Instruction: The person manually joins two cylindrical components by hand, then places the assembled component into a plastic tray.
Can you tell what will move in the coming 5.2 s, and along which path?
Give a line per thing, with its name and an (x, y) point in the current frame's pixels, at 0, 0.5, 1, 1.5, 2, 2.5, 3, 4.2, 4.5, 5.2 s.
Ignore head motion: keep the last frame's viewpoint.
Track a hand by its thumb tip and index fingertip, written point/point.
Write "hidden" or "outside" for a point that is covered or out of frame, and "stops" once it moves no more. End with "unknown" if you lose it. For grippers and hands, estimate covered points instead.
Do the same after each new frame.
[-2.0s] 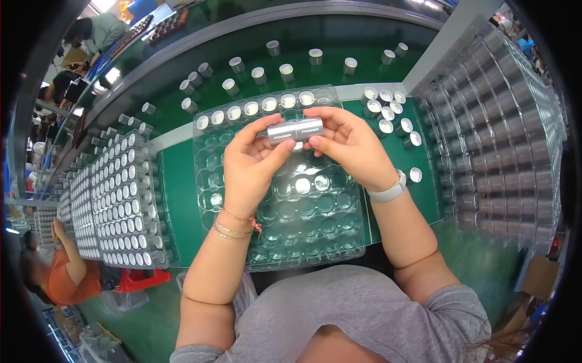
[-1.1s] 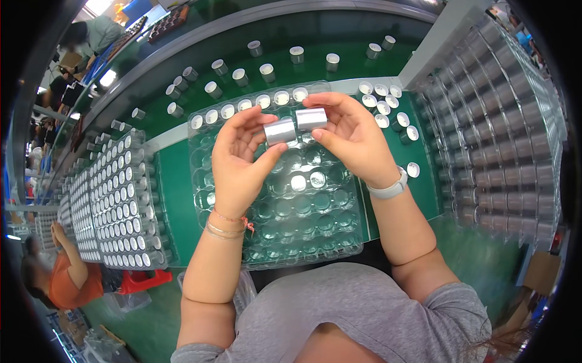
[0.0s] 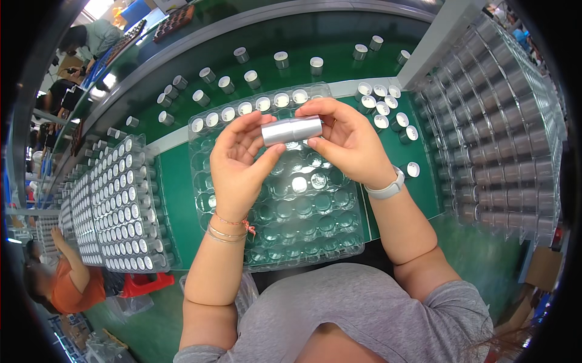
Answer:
silver cylinder with white cap: (276, 133) (273, 134) (268, 137) (272, 139) (276, 140) (274, 142) (274, 143) (260, 166) (263, 163) (264, 174)
silver cylinder with white cap: (306, 128) (300, 123) (298, 134) (295, 131) (298, 135) (296, 140) (296, 141) (295, 147) (297, 145) (303, 149)
left hand: (281, 148)/(259, 112) (283, 144)/(273, 116) (285, 150)/(263, 111) (288, 151)/(268, 112) (288, 152)/(277, 116) (285, 152)/(275, 115) (286, 153)/(276, 115) (286, 155)/(283, 140) (286, 153)/(286, 142) (286, 165)/(287, 140)
right hand: (312, 143)/(303, 109) (311, 128)/(299, 103) (300, 150)/(286, 117) (300, 146)/(294, 113) (298, 150)/(291, 121) (297, 154)/(290, 126) (296, 150)/(290, 130) (295, 157)/(297, 132) (297, 156)/(298, 127) (298, 159)/(305, 128)

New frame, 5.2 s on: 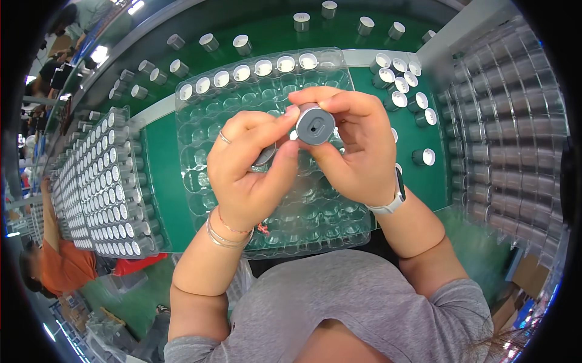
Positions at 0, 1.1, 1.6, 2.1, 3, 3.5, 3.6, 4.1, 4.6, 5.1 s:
silver cylinder with white cap: (264, 154) (266, 128) (266, 103) (275, 101) (267, 88) (280, 95) (283, 94) (224, 74) (185, 110) (186, 113)
silver cylinder with white cap: (315, 125) (312, 118) (303, 97) (317, 90) (357, 60) (346, 57) (349, 57) (337, 58) (325, 61) (325, 61)
silver cylinder with white cap: (366, 25) (366, 25) (366, 25) (366, 25) (366, 25) (366, 25) (366, 25) (366, 25) (366, 25) (290, 12)
left hand: (292, 144)/(296, 113) (278, 140)/(284, 93) (283, 118)/(226, 65) (281, 114)/(253, 75) (267, 100)/(259, 73) (286, 114)/(273, 81) (290, 113)/(279, 80) (229, 107)/(208, 66) (315, 219)/(302, 118) (339, 201)/(325, 122)
right hand: (306, 137)/(321, 99) (306, 135)/(316, 93) (309, 119)/(304, 79) (315, 109)/(320, 69) (360, 72)/(360, 44) (340, 61)/(333, 38) (345, 61)/(335, 35) (247, 74)/(240, 55) (192, 107)/(182, 95) (278, 32)/(270, 4)

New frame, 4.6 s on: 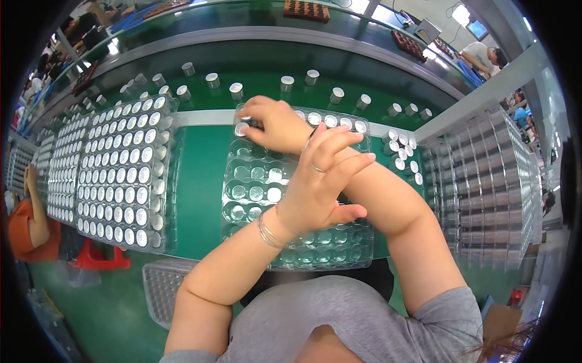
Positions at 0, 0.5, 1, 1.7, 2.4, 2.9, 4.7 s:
silver cylinder with white cap: (312, 77) (312, 77) (312, 63) (325, 152) (341, 165) (338, 156) (328, 163)
silver cylinder with white cap: (336, 95) (326, 86) (314, 75) (339, 174) (311, 158) (312, 156) (312, 162)
left hand: (369, 217)/(371, 156) (376, 213)/(373, 164) (351, 172)/(345, 131) (340, 171)/(344, 145) (336, 167)/(335, 147) (337, 167)/(338, 144) (343, 171)/(342, 148)
right hand: (247, 128)/(242, 115) (318, 94)/(319, 68) (312, 66)/(316, 57) (356, 153)/(347, 150) (370, 171)/(361, 152) (368, 162)/(361, 145) (354, 169)/(353, 147)

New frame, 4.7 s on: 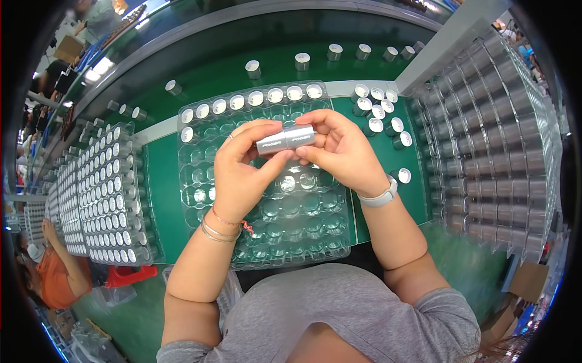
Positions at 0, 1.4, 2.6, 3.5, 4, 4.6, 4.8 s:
silver cylinder with white cap: (299, 136) (311, 134) (308, 131) (309, 132) (314, 127) (311, 121) (300, 130)
silver cylinder with white cap: (271, 143) (271, 142) (278, 136) (279, 138) (278, 133) (270, 135) (272, 136)
left hand: (288, 154)/(280, 127) (262, 133)/(273, 117) (281, 152)/(260, 104) (282, 155)/(261, 106) (280, 151)/(258, 107) (275, 145)/(269, 117) (284, 148)/(258, 106)
right hand: (301, 149)/(297, 121) (320, 119)/(309, 117) (307, 146)/(306, 102) (308, 147)/(305, 103) (312, 138)/(311, 103) (311, 136)/(304, 109) (305, 146)/(299, 112)

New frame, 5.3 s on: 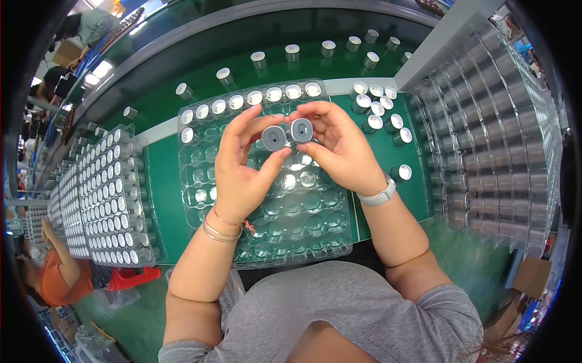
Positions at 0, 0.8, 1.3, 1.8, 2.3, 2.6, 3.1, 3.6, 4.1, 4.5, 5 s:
silver cylinder with white cap: (301, 131) (299, 133) (298, 130) (305, 127) (211, 121) (201, 130) stops
silver cylinder with white cap: (274, 138) (276, 138) (275, 136) (269, 127) (291, 140) (278, 130) (234, 100) (217, 125) stops
silver cylinder with white cap: (328, 48) (328, 48) (328, 48) (328, 48) (328, 48) (328, 48) (328, 48) (328, 48) (265, 57) (262, 63) (255, 76)
silver cylinder with white cap: (354, 44) (354, 44) (354, 44) (354, 44) (354, 44) (354, 44) (354, 44) (354, 44) (354, 44) (312, 44) (264, 50)
left hand: (286, 152)/(259, 106) (287, 153)/(264, 106) (286, 151)/(266, 105) (268, 138)/(252, 105) (280, 170)/(261, 109) (277, 158)/(258, 105) (231, 117)/(208, 100) (285, 157)/(262, 122) (293, 162)/(288, 134) (295, 161)/(297, 139) (263, 130)/(250, 106)
right hand: (302, 144)/(298, 111) (303, 145)/(294, 117) (303, 145)/(293, 116) (305, 130)/(299, 105) (211, 133)/(203, 117) (210, 125)/(204, 106) (231, 103)/(225, 87) (223, 110)/(226, 95) (277, 60)/(267, 51) (283, 50)/(275, 42) (262, 51)/(261, 39)

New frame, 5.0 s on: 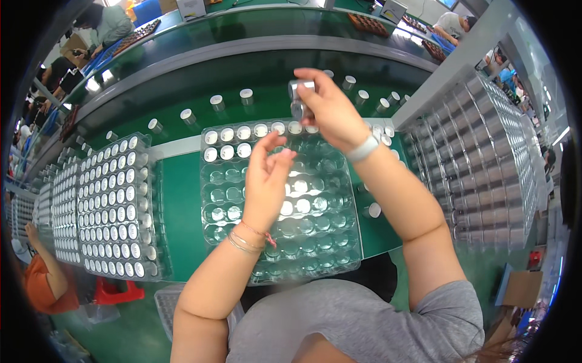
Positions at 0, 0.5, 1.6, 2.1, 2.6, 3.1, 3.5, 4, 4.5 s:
silver cylinder with white cap: (300, 110) (301, 156) (289, 159) (281, 154) (287, 159) (287, 165) (283, 168) stops
silver cylinder with white cap: (302, 89) (325, 136) (323, 155) (319, 156) (319, 157) (318, 160) stops
left hand: (295, 157)/(281, 136) (306, 166)/(298, 147) (302, 168)/(297, 142) (298, 163)/(289, 139) (301, 169)/(295, 142) (306, 175)/(297, 148) (305, 177)/(300, 151) stops
right hand: (297, 89)/(294, 78) (327, 135)/(324, 121) (320, 167)/(317, 140) (326, 171)/(315, 142) (325, 170)/(314, 141) (323, 173)/(312, 142) (327, 179)/(311, 145) (356, 148)/(348, 132) (328, 162)/(320, 142)

